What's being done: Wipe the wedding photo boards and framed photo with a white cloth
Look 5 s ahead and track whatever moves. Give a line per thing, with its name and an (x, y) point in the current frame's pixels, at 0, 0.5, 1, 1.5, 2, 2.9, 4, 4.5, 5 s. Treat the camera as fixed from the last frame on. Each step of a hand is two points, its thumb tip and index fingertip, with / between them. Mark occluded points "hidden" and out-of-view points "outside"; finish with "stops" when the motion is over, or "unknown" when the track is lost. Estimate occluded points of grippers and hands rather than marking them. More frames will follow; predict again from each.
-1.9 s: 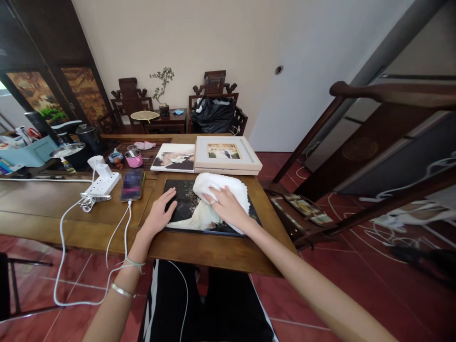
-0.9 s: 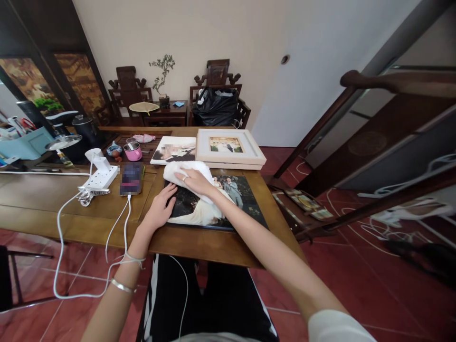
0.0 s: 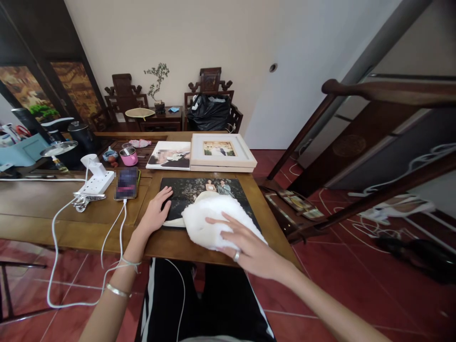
white fluffy cloth: (217, 220) (208, 183) (229, 207) (198, 194) (189, 198) (263, 212) (243, 201) stops
wedding photo board with gold stand: (207, 199) (204, 207) (203, 204) (206, 206) (207, 203) (222, 185) (205, 203) stops
left hand: (172, 200)/(176, 192) (169, 197)/(171, 183) (172, 199)/(174, 189) (156, 189)/(159, 180) (134, 194)/(137, 179) (174, 202)/(171, 194) (169, 199)/(164, 191) (170, 203)/(160, 189) (169, 203)/(160, 193)
right hand: (218, 246)/(215, 247) (190, 188)/(188, 184) (231, 225)/(225, 224) (179, 204)/(177, 198) (172, 219)/(165, 212) (251, 187)/(266, 184) (252, 227)/(231, 221) (250, 229)/(227, 222) (250, 230)/(228, 223)

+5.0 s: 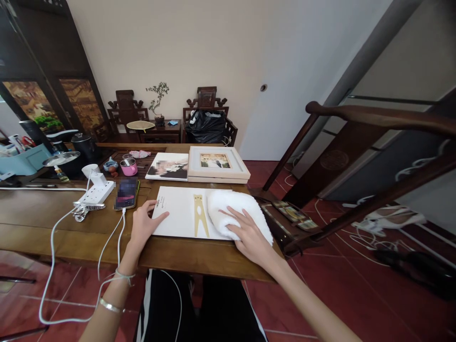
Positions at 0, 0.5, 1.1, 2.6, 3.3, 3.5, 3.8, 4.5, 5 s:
white fluffy cloth: (236, 213) (232, 207) (237, 227) (223, 190) (230, 212) (224, 193) (233, 215) (213, 198) (210, 211)
left hand: (167, 213)/(159, 203) (168, 213)/(170, 204) stops
right hand: (245, 241)/(224, 234) (242, 231)/(221, 225) (255, 257)/(234, 256) (225, 200)/(215, 195) (242, 231)/(224, 222) (228, 209)/(214, 203) (243, 239)/(224, 233) (211, 216)/(196, 210) (218, 234)/(200, 229)

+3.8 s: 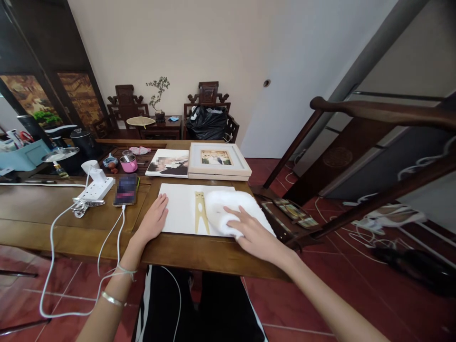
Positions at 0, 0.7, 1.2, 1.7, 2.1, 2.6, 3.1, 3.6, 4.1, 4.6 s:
white fluffy cloth: (234, 212) (214, 194) (211, 207) (206, 214) (200, 200) (198, 225) (200, 191) (194, 217) (180, 186) (228, 190)
right hand: (244, 236)/(225, 229) (211, 213)/(197, 206) (218, 230)/(200, 225) (209, 242)/(190, 235) (202, 222)/(186, 215) (193, 252)/(178, 245) (186, 209)/(178, 201) (201, 244)/(185, 239) (172, 192)/(164, 192) (227, 193)/(222, 185)

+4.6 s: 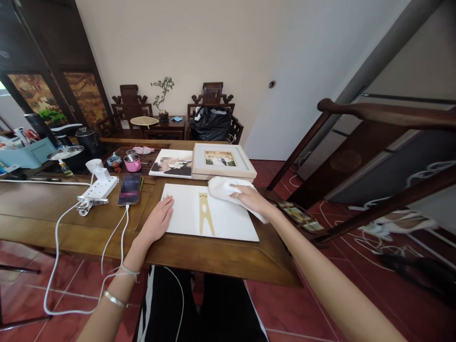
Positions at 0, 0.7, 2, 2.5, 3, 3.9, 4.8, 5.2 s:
white fluffy cloth: (232, 192) (231, 192) (237, 208) (231, 203) (221, 226) (214, 223) (202, 227) (203, 194)
right hand: (231, 194)/(226, 187) (236, 208)/(223, 204) (249, 230)/(230, 220) (231, 214)/(216, 203) (230, 258)/(205, 252) (214, 250)/(196, 245) (200, 255)/(183, 249) (193, 210)/(182, 202)

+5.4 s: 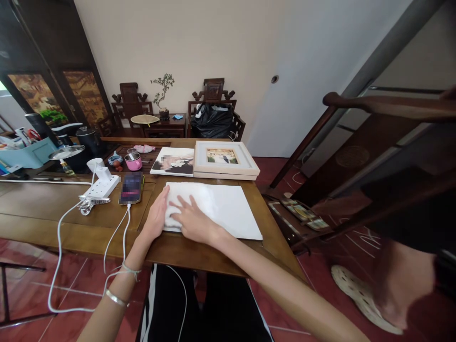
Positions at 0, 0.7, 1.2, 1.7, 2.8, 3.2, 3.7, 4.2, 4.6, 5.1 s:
white fluffy cloth: (192, 203) (194, 187) (223, 188) (245, 217) (245, 223) (232, 190) (243, 225) (221, 193) (223, 230) (214, 188)
left hand: (165, 200)/(170, 188) (175, 207)/(178, 198) stops
right hand: (186, 225)/(172, 219) (187, 196)/(177, 195) (220, 190)/(210, 184) (263, 243)/(242, 237) (265, 249)/(241, 239) (233, 203)/(219, 199) (259, 252)/(238, 247) (220, 210)/(205, 204) (237, 262)/(214, 261) (208, 202)/(195, 195)

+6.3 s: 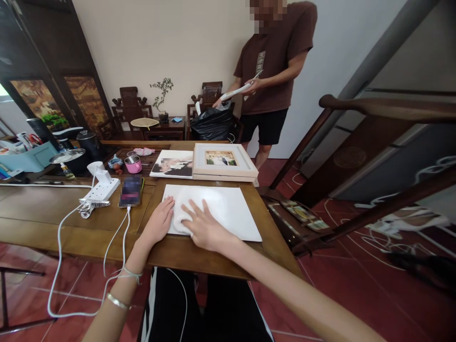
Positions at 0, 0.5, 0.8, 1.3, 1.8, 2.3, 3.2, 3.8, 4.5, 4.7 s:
white fluffy cloth: (199, 206) (203, 204) (196, 195) (200, 209) (221, 201) (240, 194) (234, 195) (237, 201) (249, 236) (240, 217)
left hand: (173, 210)/(177, 201) (174, 211)/(177, 202) (171, 207)/(174, 192) (173, 209)/(179, 203) stops
right hand: (194, 233)/(181, 224) (205, 223)/(190, 217) (187, 218)/(177, 209) (211, 228)/(195, 224) unknown

